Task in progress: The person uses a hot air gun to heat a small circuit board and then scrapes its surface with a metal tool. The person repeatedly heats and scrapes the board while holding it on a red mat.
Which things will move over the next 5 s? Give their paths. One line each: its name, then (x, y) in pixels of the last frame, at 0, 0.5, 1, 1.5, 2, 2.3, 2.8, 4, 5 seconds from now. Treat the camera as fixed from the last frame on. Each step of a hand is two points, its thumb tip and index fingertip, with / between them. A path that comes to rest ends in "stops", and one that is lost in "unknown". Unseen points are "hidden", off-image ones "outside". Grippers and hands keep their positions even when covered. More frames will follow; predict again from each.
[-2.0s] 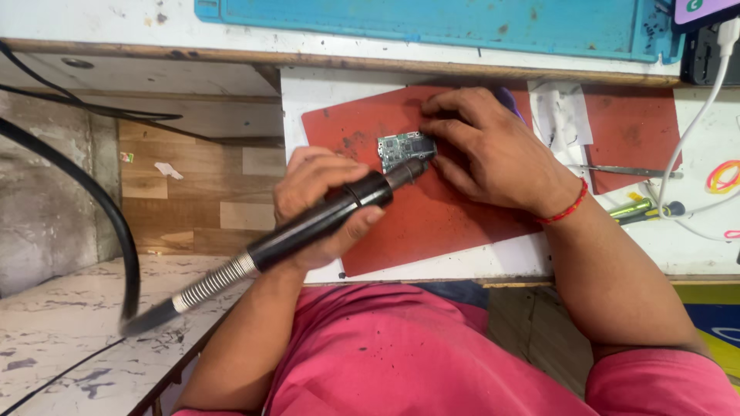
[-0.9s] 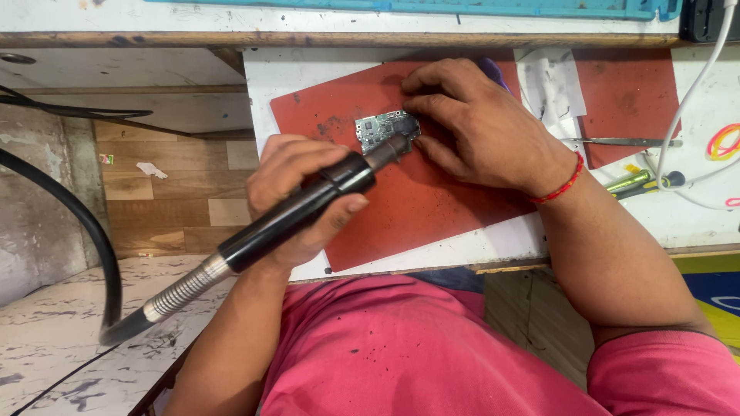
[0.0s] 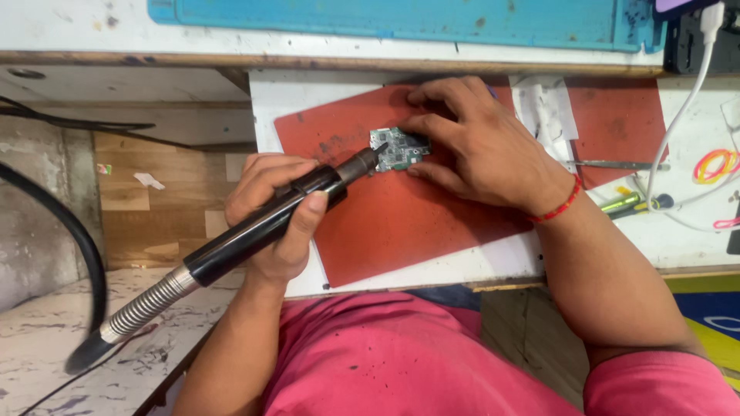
black hot air gun: (261, 229) (251, 227) (264, 226) (271, 232) (287, 238) (279, 237) (276, 234) (274, 238) (314, 222)
small green circuit board: (399, 149) (396, 150) (393, 149) (383, 146) (382, 145) (379, 144) (379, 142) stops
left hand: (322, 189)/(309, 165) (317, 192)/(304, 165) (342, 208)/(323, 171) (350, 212)/(325, 174) (357, 216)/(336, 182) (355, 215)/(334, 183) (349, 210)/(329, 178) (346, 213)/(319, 177) (277, 264)/(292, 214)
right hand: (414, 166)/(407, 121) (425, 164)/(407, 122) (423, 168)/(406, 123) (414, 167)/(401, 120) (420, 148)/(403, 116) (417, 146)/(405, 117) (418, 146)/(405, 117) (416, 143)/(403, 111) (401, 177)/(384, 132)

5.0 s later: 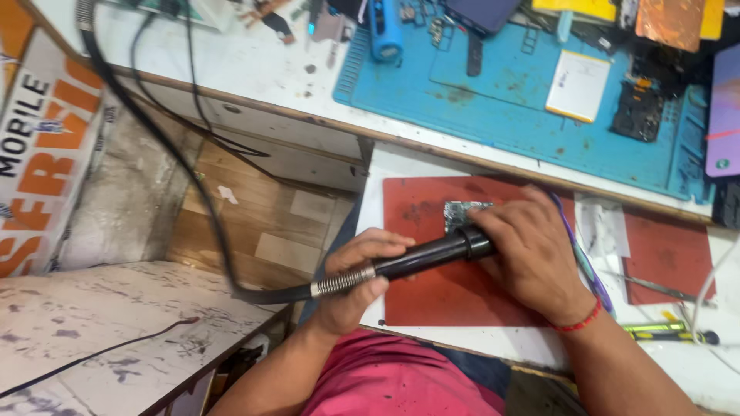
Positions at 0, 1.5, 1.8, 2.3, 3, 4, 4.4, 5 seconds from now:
black hot air gun: (422, 257) (229, 10) stops
small green circuit board: (466, 215) (475, 224) (473, 230) (475, 229) (480, 231) (477, 235) (479, 242) (471, 246)
purple toothbrush: (580, 254) (571, 224) (519, 252) (489, 248) (472, 239) (500, 220) (479, 242) (459, 254)
left hand: (379, 281)/(396, 250) (465, 249)/(459, 210) (462, 258)/(458, 216) (468, 258)/(462, 217) (464, 250)/(462, 218) (460, 255)/(448, 223) (460, 254)/(451, 219) (454, 263)/(442, 233)
right hand: (477, 250)/(478, 212) (580, 249)/(588, 238) (541, 281)/(532, 261) (515, 291)/(499, 256) (499, 288)/(479, 241) (516, 269)/(507, 227) (504, 288)/(487, 241) (484, 288)/(472, 247)

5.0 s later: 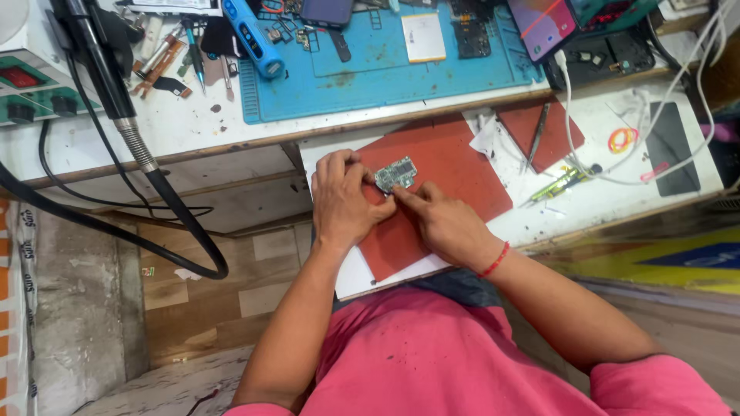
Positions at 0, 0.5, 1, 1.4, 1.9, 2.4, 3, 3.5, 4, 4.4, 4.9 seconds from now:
purple toothbrush: (390, 185) (390, 180) (396, 161) (399, 178) (396, 160) (403, 163) (406, 163) (395, 158) (381, 173) (384, 170) (390, 180)
left hand: (391, 197)/(371, 178) (384, 194)/(369, 170) (383, 195)/(370, 167) (394, 199)/(378, 174) (385, 193)/(365, 162) stops
right hand: (420, 203)/(397, 178) (419, 207)/(396, 179) (426, 194)/(404, 167) (431, 199)/(402, 174) (430, 189)/(401, 161) (426, 189)/(410, 164) (429, 199)/(412, 166) (427, 194)/(397, 166) (419, 195)/(392, 168) (422, 201)/(393, 172) (431, 200)/(400, 171)

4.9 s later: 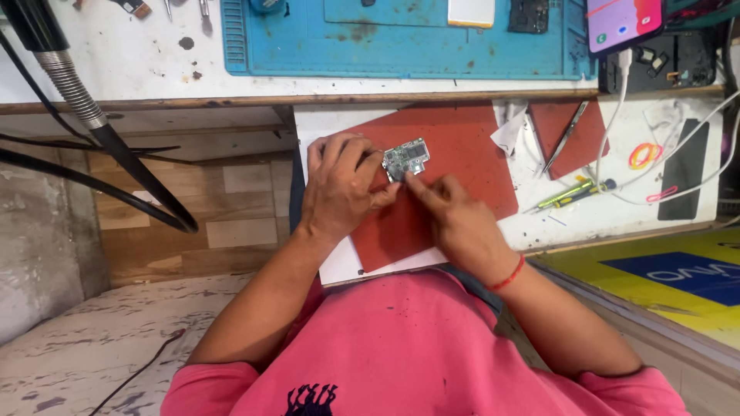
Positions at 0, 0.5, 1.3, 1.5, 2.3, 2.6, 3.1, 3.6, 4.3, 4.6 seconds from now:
purple toothbrush: (400, 171) (417, 143) (412, 150) (408, 146) (402, 161) (418, 144) (423, 129) (419, 137) (414, 149) (397, 169)
right hand: (442, 200)/(414, 164) (442, 192)/(419, 153) (438, 197)/(418, 160) (432, 196)/(410, 157) (439, 195)/(414, 155) (443, 186)/(424, 148) (443, 185)/(424, 146) (443, 191)/(419, 155) (441, 197)/(418, 160) (442, 198)/(410, 159)

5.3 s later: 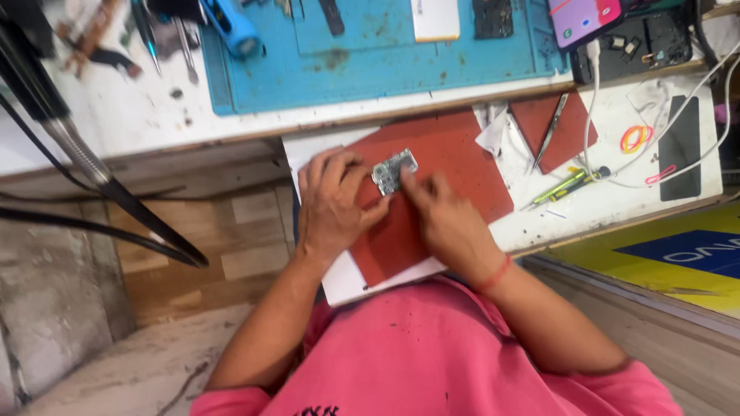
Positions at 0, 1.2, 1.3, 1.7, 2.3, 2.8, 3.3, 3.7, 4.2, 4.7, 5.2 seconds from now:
purple toothbrush: (398, 169) (384, 181) (401, 163) (400, 178) (385, 172) (376, 172) (384, 167) (385, 183) (390, 176) (401, 174) (401, 176)
left hand: (384, 199)/(368, 172) (385, 203)/(367, 173) (385, 203)/(366, 175) (371, 197)/(350, 167) (417, 237)/(401, 198) (420, 241)/(401, 197) (419, 257)/(399, 211) (402, 213)/(377, 164) (387, 198)/(370, 166) (384, 201)/(366, 169) (386, 201)/(367, 172)
right hand: (429, 210)/(404, 171) (422, 210)/(396, 178) (425, 200)/(405, 166) (427, 205)/(405, 176) (422, 199)/(398, 169) (418, 199)/(394, 169) (418, 197)/(395, 167) (424, 205)/(398, 176) (429, 201)/(402, 168) stops

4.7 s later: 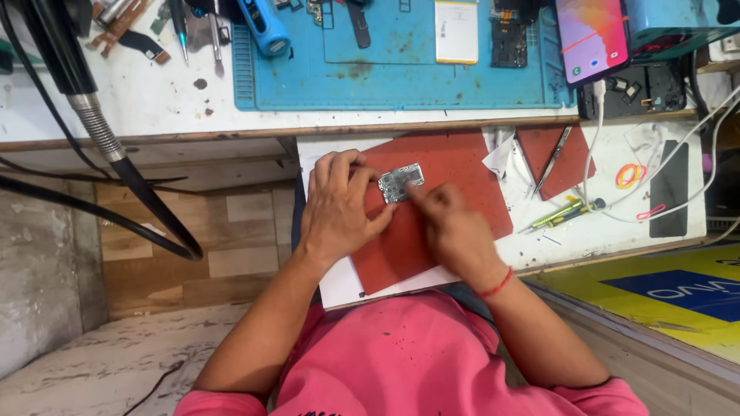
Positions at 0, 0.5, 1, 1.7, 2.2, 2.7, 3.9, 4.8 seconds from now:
purple toothbrush: (405, 181) (405, 183) (407, 167) (389, 171) (409, 167) (398, 181) (400, 191) (412, 159)

